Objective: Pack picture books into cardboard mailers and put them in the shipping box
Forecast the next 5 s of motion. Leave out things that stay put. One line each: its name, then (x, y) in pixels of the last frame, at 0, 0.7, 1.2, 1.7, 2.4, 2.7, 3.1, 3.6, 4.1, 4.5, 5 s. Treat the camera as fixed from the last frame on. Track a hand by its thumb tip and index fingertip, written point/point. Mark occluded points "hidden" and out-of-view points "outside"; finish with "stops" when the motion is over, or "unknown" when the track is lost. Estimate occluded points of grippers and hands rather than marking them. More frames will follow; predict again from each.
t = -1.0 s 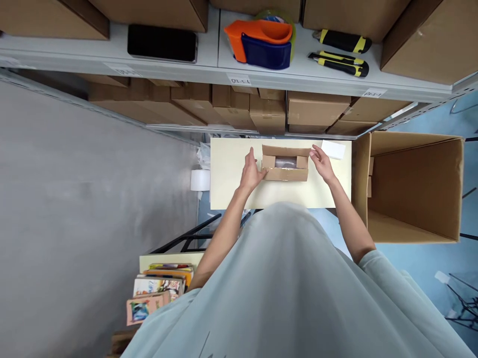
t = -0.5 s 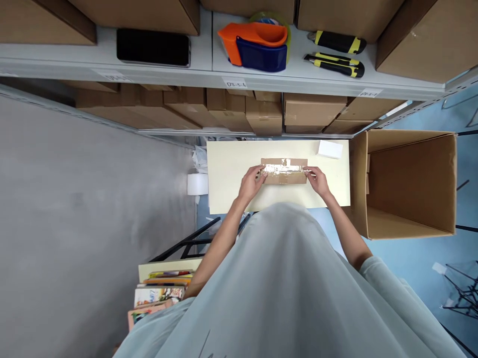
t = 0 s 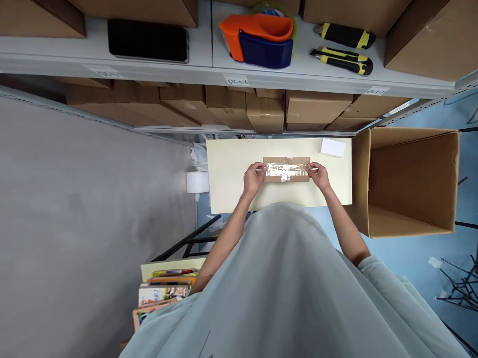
orange and blue tape dispenser: (259, 40) (259, 40) (254, 36) (263, 48) (286, 177) (283, 183) (282, 187) (287, 190) (287, 167) stops
left hand: (264, 169)/(266, 167) (264, 157)/(265, 154) (250, 46)/(255, 35) (236, 93)/(242, 82) (263, 181)/(268, 176) (261, 182)/(266, 178) (262, 185)/(264, 182) (262, 185)/(264, 185) (255, 172)/(257, 172) (256, 173)/(259, 173) (262, 171)/(264, 172)
right hand: (305, 167)/(304, 168) (302, 158)/(298, 155) (255, 50)/(260, 30) (260, 76)/(270, 55) (280, 194)/(286, 180) (281, 197)/(286, 185) (281, 202)/(286, 190) (283, 204)/(291, 197) (279, 180)/(298, 176) (281, 175)/(293, 171) (279, 177)/(283, 170)

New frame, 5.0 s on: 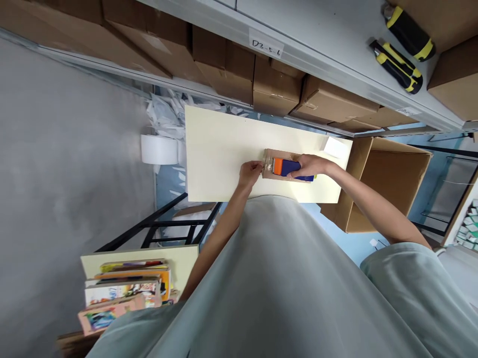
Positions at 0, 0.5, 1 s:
left hand: (262, 165)/(264, 166) (283, 185)/(273, 160) (285, 178)/(275, 153)

